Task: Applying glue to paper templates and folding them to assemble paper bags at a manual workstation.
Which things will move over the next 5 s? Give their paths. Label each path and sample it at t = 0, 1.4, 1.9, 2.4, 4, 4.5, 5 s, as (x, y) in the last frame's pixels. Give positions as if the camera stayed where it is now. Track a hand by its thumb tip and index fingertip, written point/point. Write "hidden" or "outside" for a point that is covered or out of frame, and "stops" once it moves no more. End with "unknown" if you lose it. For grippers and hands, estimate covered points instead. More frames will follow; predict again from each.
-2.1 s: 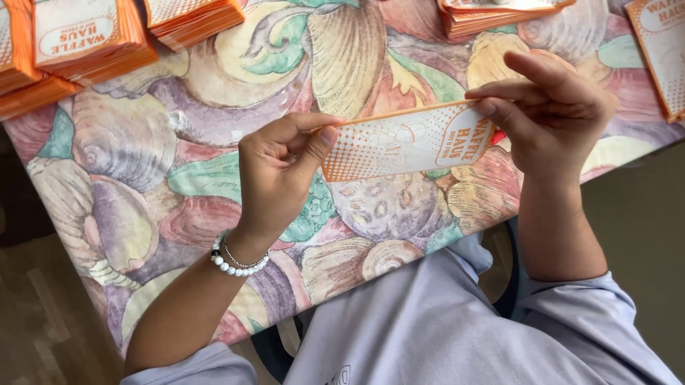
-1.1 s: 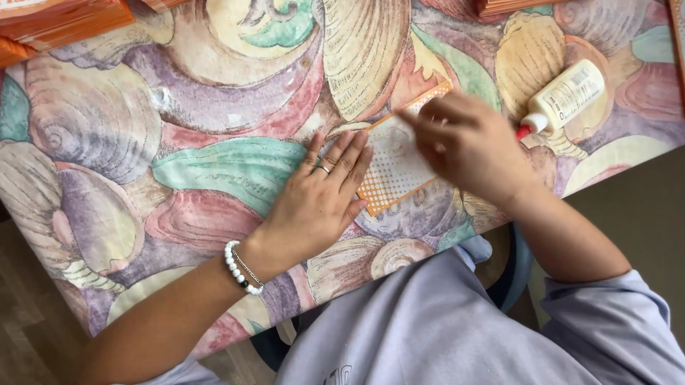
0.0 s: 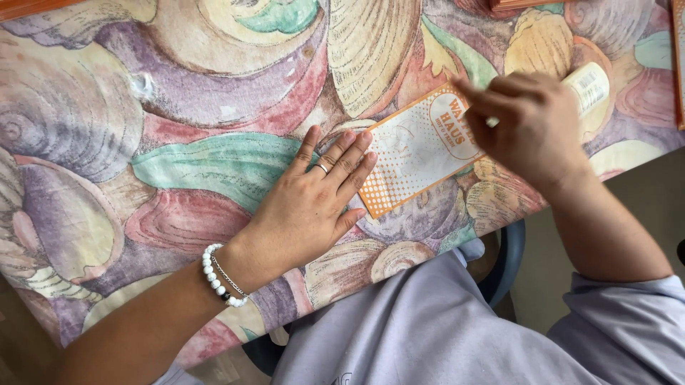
single orange-and-white Waffle Haus paper bag: (420, 150) (464, 198) (540, 152) (602, 123) hidden hidden hidden
small bunch of orange-and-white paper bags: (681, 64) (681, 64) (681, 64) (681, 64) (679, 70) (626, 61) (517, 43)
left hand: (367, 215)/(376, 154) (439, 283)/(454, 227) (442, 264)/(440, 236) (439, 251)/(440, 234) (434, 251)/(441, 237) (462, 245)/(463, 219) (513, 46)/(501, 23)
right hand: (477, 92)/(450, 91) (469, 214)/(526, 157) (571, 166)/(624, 123) (628, 131)/outside (665, 69)/outside unknown

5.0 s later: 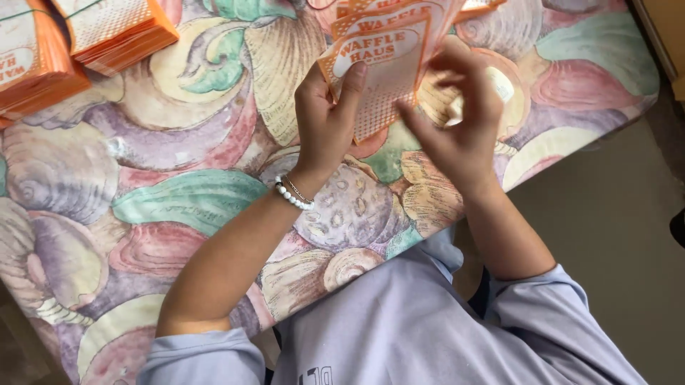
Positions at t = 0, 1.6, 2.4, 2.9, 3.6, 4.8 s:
small bunch of orange-and-white paper bags: (383, 66) (378, 84) outside outside hidden hidden
thick stack of orange-and-white paper bags: (471, 9) (471, 9) (471, 9) (471, 9) outside (87, 120)
left hand: (363, 70)/(360, 55) (351, 93)/(348, 46) (343, 18)/(343, 18) outside outside (171, 129)/(89, 73)
right hand: (389, 108)/(430, 54) (422, 99)/(400, 72) unknown

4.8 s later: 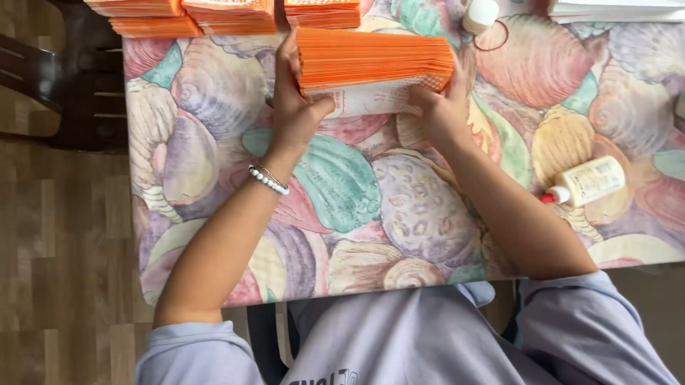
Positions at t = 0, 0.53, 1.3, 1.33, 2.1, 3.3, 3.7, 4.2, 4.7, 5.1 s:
thick stack of orange-and-white paper bags: (374, 71) (366, 65) (356, 72) (355, 73) (357, 86) (377, 109) (375, 109) (373, 111) (354, 109) (351, 102)
left hand: (332, 100)/(307, 34) (341, 106)/(321, 77) (344, 99)/(320, 75) (345, 98)/(322, 74) (337, 98)/(331, 85) (356, 146)/(366, 67) (358, 146)/(361, 85) (357, 145)/(360, 86) (360, 145)/(361, 85) (384, 135)/(374, 80)
right hand: (412, 94)/(432, 44) (459, 92)/(433, 26) (455, 106)/(433, 29) (449, 113)/(432, 30) (418, 103)/(412, 78) (410, 155)/(382, 44) (416, 150)/(381, 46) (416, 153)/(382, 46) (370, 89)/(373, 49) (365, 100)/(369, 53)

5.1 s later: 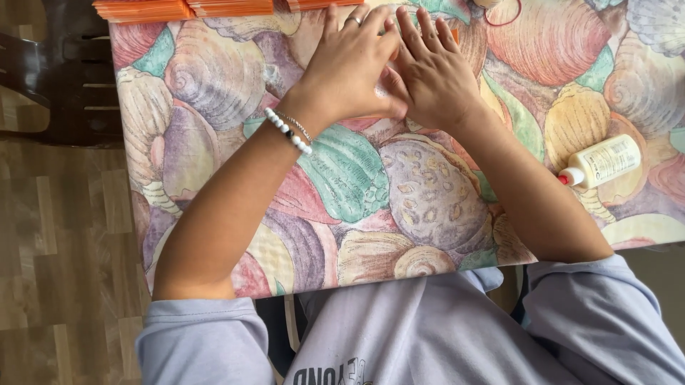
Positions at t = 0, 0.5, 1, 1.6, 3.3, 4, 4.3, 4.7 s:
thick stack of orange-and-white paper bags: (392, 68) (394, 73) (394, 73) (397, 73) (396, 73) (417, 89) (427, 109) (423, 106)
half stack of orange-and-white paper bags: hidden hidden hidden hidden hidden hidden (441, 53) (433, 77)
left hand: (401, 111)/(390, 51) (390, 97)/(391, 39) (390, 101)/(387, 38) (398, 88)/(401, 36) (365, 93)/(350, 38) (361, 86)/(381, 69) (379, 111)/(394, 68) (391, 119)/(351, 38)
right hand: (382, 73)/(386, 21) (379, 75)/(388, 20) (385, 91)/(385, 33) (389, 93)/(389, 32) unknown

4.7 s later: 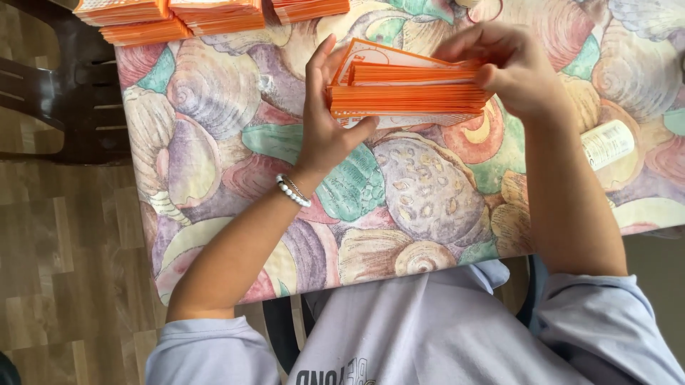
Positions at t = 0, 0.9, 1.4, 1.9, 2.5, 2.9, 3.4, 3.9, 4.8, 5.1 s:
thick stack of orange-and-white paper bags: (407, 101) (411, 85) (410, 82) (412, 85) (411, 89) (410, 90) (408, 91) (414, 87) (407, 89) (412, 86)
left hand: (377, 115)/(332, 40) (382, 114)/(358, 77) (382, 110)/(355, 78) (384, 109)/(363, 81) (382, 108)/(364, 82) (382, 100)/(366, 82) (397, 137)/(368, 60) (381, 138)/(390, 56) (375, 134)/(380, 77) (375, 132)/(376, 80)
right hand: (481, 79)/(453, 45) (534, 69)/(475, 16) (512, 109)/(478, 24) (501, 104)/(472, 30) (454, 114)/(458, 55) (453, 103)/(454, 81) (453, 90)/(449, 73) (454, 134)/(440, 12) (443, 134)/(411, 30) (470, 142)/(459, 8)

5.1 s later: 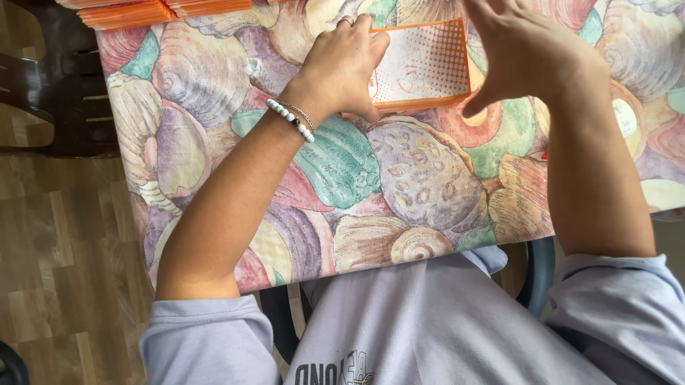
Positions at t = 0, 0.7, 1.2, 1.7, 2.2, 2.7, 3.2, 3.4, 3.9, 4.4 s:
thick stack of orange-and-white paper bags: (409, 67) (411, 69) (406, 70) (395, 69) (395, 70) (398, 69) (400, 71) stops
left hand: (371, 117)/(372, 62) (372, 118)/(373, 66) (374, 123)/(372, 68) (378, 122)/(380, 56) (383, 89)/(388, 46) (380, 94)/(386, 45) (381, 93)/(380, 41) (381, 95)/(385, 45) (407, 78)/(429, 44) (408, 96)/(402, 40)
right hand: (468, 124)/outside (464, 110)/outside (419, 51)/(416, 10) (390, 78)/(389, 34) (388, 82)/(386, 33) (388, 92)/(405, 31) (424, 77)/(421, 36) (420, 80)/(415, 37) stops

